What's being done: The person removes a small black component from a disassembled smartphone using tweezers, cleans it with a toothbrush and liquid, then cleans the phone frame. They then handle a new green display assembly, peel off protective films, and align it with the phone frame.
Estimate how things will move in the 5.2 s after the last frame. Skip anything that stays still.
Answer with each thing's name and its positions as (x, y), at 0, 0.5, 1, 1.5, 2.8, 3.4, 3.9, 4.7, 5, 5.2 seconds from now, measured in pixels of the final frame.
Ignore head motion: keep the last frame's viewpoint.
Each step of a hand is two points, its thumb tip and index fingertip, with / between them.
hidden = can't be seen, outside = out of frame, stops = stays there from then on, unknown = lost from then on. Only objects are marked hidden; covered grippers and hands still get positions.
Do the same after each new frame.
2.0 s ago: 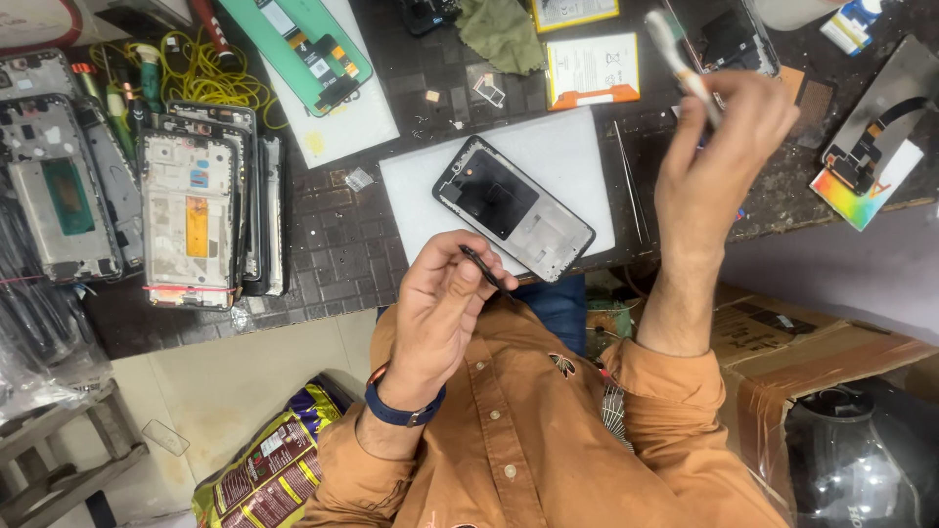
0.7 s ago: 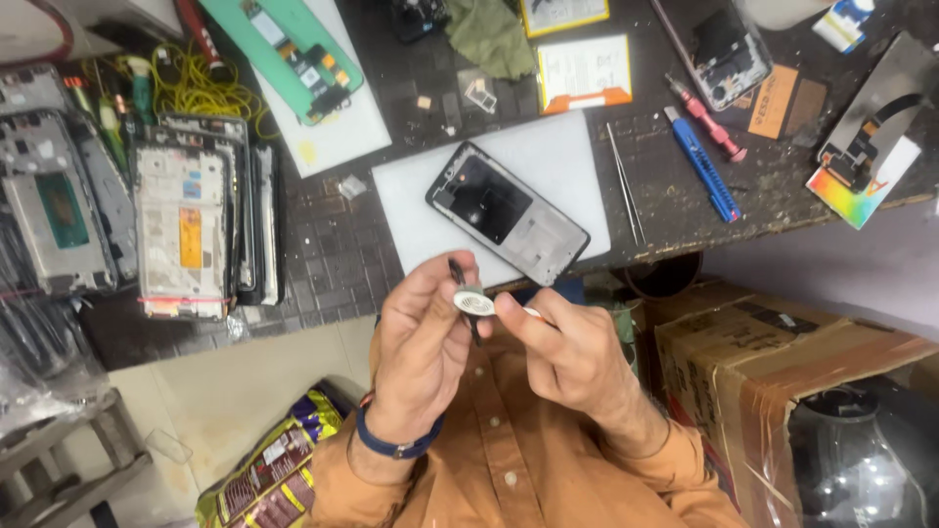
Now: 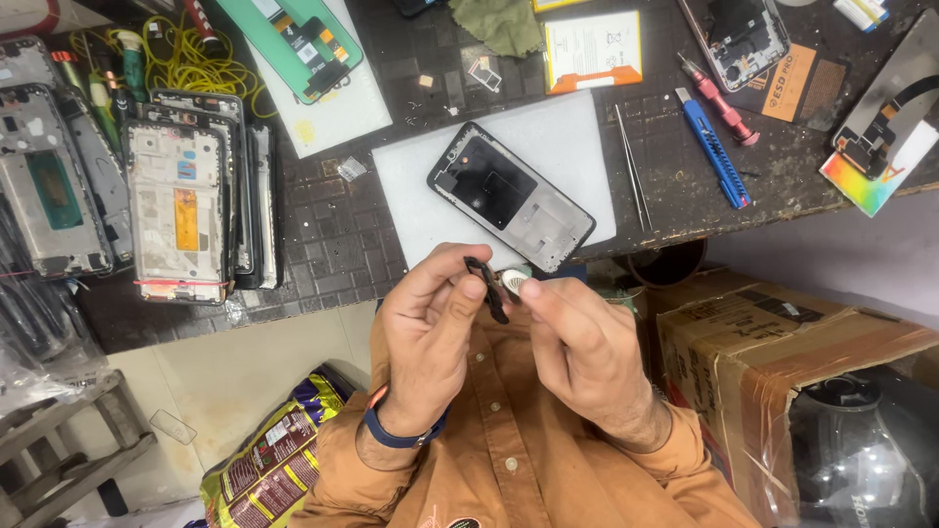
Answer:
small black speaker component: (489, 289) (494, 276) (506, 280) (503, 282) (512, 307) (500, 301) (504, 277) (516, 287) (510, 300) (514, 299)
orange and white toothbrush: (552, 301) (542, 290) (542, 287) (540, 291) (585, 338) (597, 354) (537, 367) (592, 330) (580, 323) (578, 325)
left hand: (478, 283)/(487, 255) (490, 273)/(498, 248) (497, 273)/(501, 245) (492, 274)/(499, 248) (487, 300)/(501, 284) (496, 304)/(497, 290) (484, 282)/(490, 279) (492, 288)/(503, 282) (498, 285)/(507, 280) (503, 285)/(509, 279)
right hand: (538, 303)/(531, 275) (548, 308)/(525, 263) (549, 300)/(526, 253) (546, 304)/(525, 257) (578, 330)/(586, 311) (585, 341)/(628, 298) (532, 363)/(543, 323) (536, 303)/(550, 289) (525, 302)/(534, 281) (534, 309)/(539, 288)

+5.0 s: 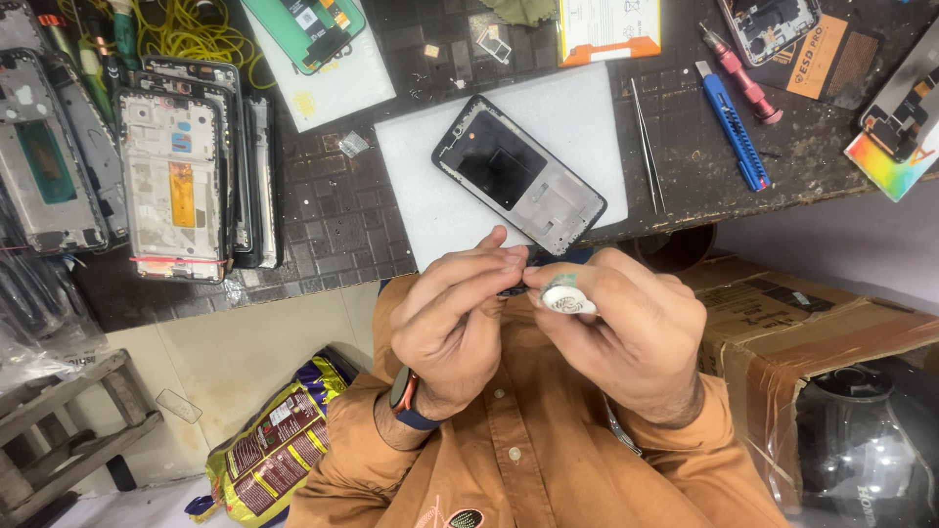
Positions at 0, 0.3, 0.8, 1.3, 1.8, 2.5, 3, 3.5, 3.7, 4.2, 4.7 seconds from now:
small black speaker component: (516, 286) (520, 285) (534, 282) (526, 276) (528, 287) (538, 288) (503, 266) (475, 246) (456, 241) (489, 280) (506, 305)
orange and white toothbrush: (590, 311) (588, 313) (594, 330) (610, 323) (600, 318) (595, 340) (663, 247) (643, 215) (608, 211) (630, 183) (565, 302)
black-edged phone frame: (519, 175) (519, 175) (519, 175) (519, 175) (519, 175) (519, 175) (519, 175) (519, 175) (519, 175) (527, 135) (534, 138)
white foam mat: (502, 169) (502, 169) (502, 169) (502, 169) (502, 169) (502, 169) (502, 169) (502, 169) (502, 169) (506, 134) (512, 142)
left hand: (504, 270)/(514, 264) (509, 270)/(516, 263) (515, 280)/(521, 270) (508, 278)/(511, 267) (519, 276)/(526, 266) (525, 282)/(525, 272) (491, 271)/(486, 246) (456, 257)/(447, 239) (439, 244)/(425, 215) (473, 274)/(461, 231) (493, 296)/(484, 247)
right hand: (532, 289)/(543, 266) (541, 296)/(548, 274) (532, 295)/(561, 281) (549, 281)/(567, 267) (537, 301)/(559, 277) (534, 291)/(562, 279) (610, 235)/(624, 219) (558, 256)/(630, 174) (532, 262)/(591, 168) (553, 207)/(609, 140) (533, 296)/(525, 267)

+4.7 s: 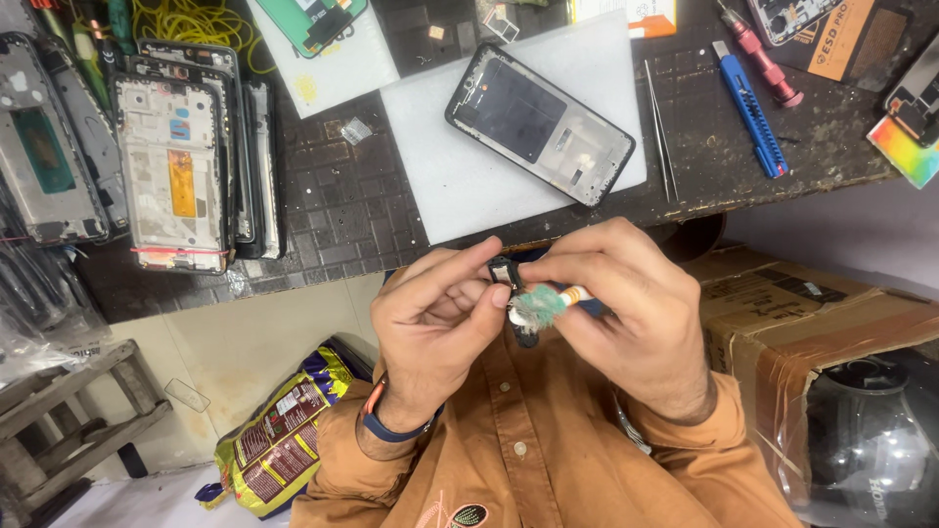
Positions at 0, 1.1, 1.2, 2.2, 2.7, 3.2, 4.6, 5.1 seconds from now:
small black speaker component: (514, 299) (531, 314) (527, 309) (506, 288) (497, 283) (525, 302) (455, 171) (445, 186)
orange and white toothbrush: (575, 296) (571, 280) (571, 277) (556, 300) (547, 314) (581, 319) (592, 266) (544, 230)
left hand: (500, 290)/(491, 239) (511, 294)/(508, 241) (511, 290)/(507, 240) (496, 276)/(494, 235) (492, 274)/(490, 234) (510, 290)/(521, 247) (466, 178)/(430, 141) (543, 270)/(563, 239)
right hand: (542, 290)/(534, 260) (546, 280)/(553, 257) (548, 280)/(552, 254) (560, 306)/(543, 270) (553, 319)/(529, 275) (565, 313)/(563, 282) (586, 264)/(585, 243) (835, 72)/outside

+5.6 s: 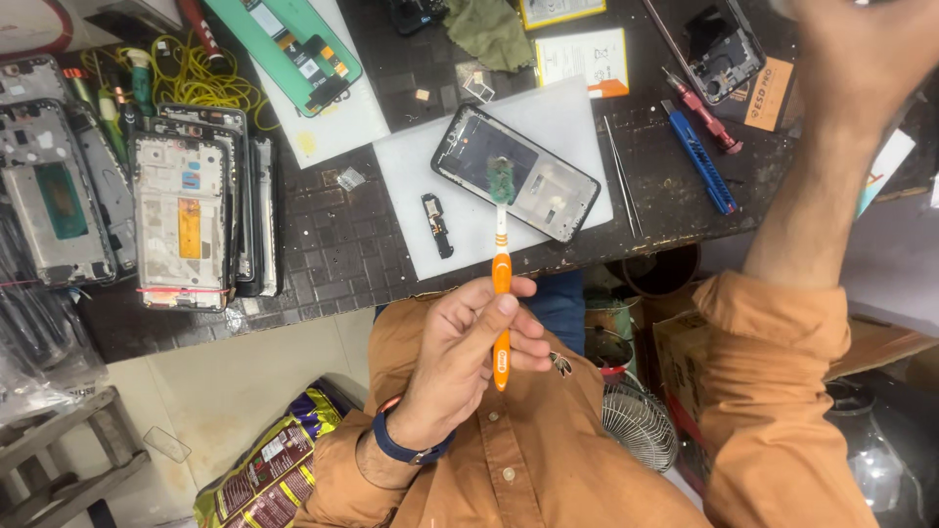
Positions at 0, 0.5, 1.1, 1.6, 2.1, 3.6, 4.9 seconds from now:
orange and white toothbrush: (502, 271) (525, 289) (531, 297) (536, 299) stops
white plastic bottle: (789, 6) (643, 119) (616, 140) (619, 144) (615, 150) (617, 161) (635, 155)
left hand: (505, 298)/(531, 288) (532, 321)/(552, 312) (540, 330)/(558, 319) (543, 332)/(562, 324) (547, 333)/(565, 323) stops
right hand: outside (692, 114)/(682, 91) (701, 121)/(651, 118) (696, 127)/(648, 121) (690, 138)/(649, 128) (668, 172)/(648, 148) (644, 167)/(650, 132)

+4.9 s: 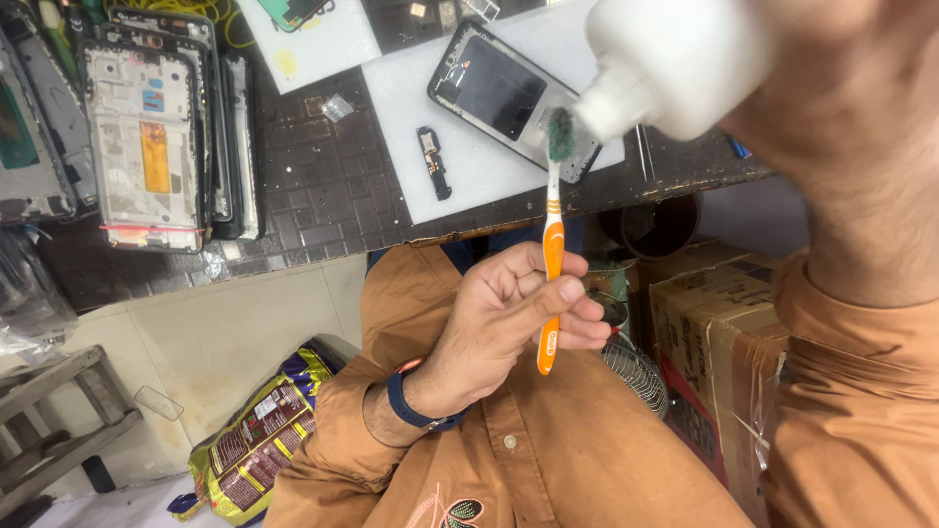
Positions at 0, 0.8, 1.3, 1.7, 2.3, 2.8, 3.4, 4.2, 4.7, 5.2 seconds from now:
small black speaker component: (434, 163) (434, 163) (434, 163) (434, 163) (447, 171) (496, 242) (502, 244) (531, 256) (507, 220) (506, 224)
orange and white toothbrush: (553, 242) (570, 244) (590, 239) (611, 245) (552, 234) (555, 233) (569, 258) (586, 257) (567, 253) (563, 239)
left hand: (563, 281)/(581, 270) (578, 286)/(592, 275) (585, 280)/(573, 259) (485, 186)/(440, 167) (459, 171)/(445, 144) (490, 221)/(512, 186) (494, 226)/(518, 197) (520, 236)/(540, 218) (504, 215)/(528, 198) (502, 219)/(525, 195)

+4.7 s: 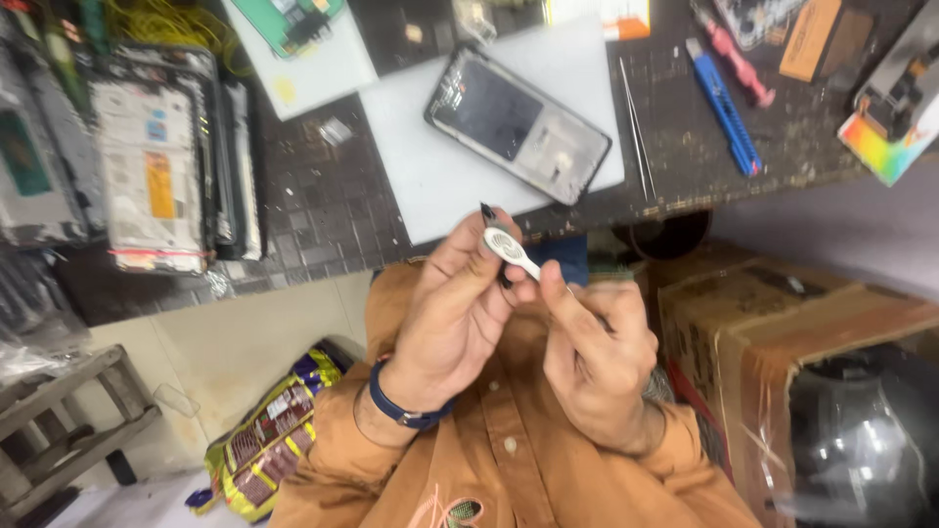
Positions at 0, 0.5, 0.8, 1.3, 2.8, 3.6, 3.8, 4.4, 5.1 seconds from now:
small black speaker component: (496, 248) (496, 252) (494, 254) (518, 268) (518, 280) (495, 263) (492, 262) (499, 266) (490, 265)
orange and white toothbrush: (552, 285) (548, 270) (547, 275) (567, 254) (573, 299) (570, 307) (595, 321) (573, 308) (600, 318)
left hand: (489, 249)/(512, 231) (488, 251)/(511, 226) (488, 253)/(510, 228) (503, 269)/(531, 248) (504, 279)/(528, 271) (484, 263)/(510, 243) (477, 260)/(506, 235) (489, 262)/(516, 236) (475, 258)/(502, 237)
right hand: (568, 301)/(552, 271) (579, 305)/(556, 265) (569, 307)/(543, 259) (578, 290)/(564, 248) (576, 312)/(560, 286) (581, 331)/(554, 292) (591, 336)/(581, 300) (584, 335)/(554, 286) (595, 337)/(610, 273)

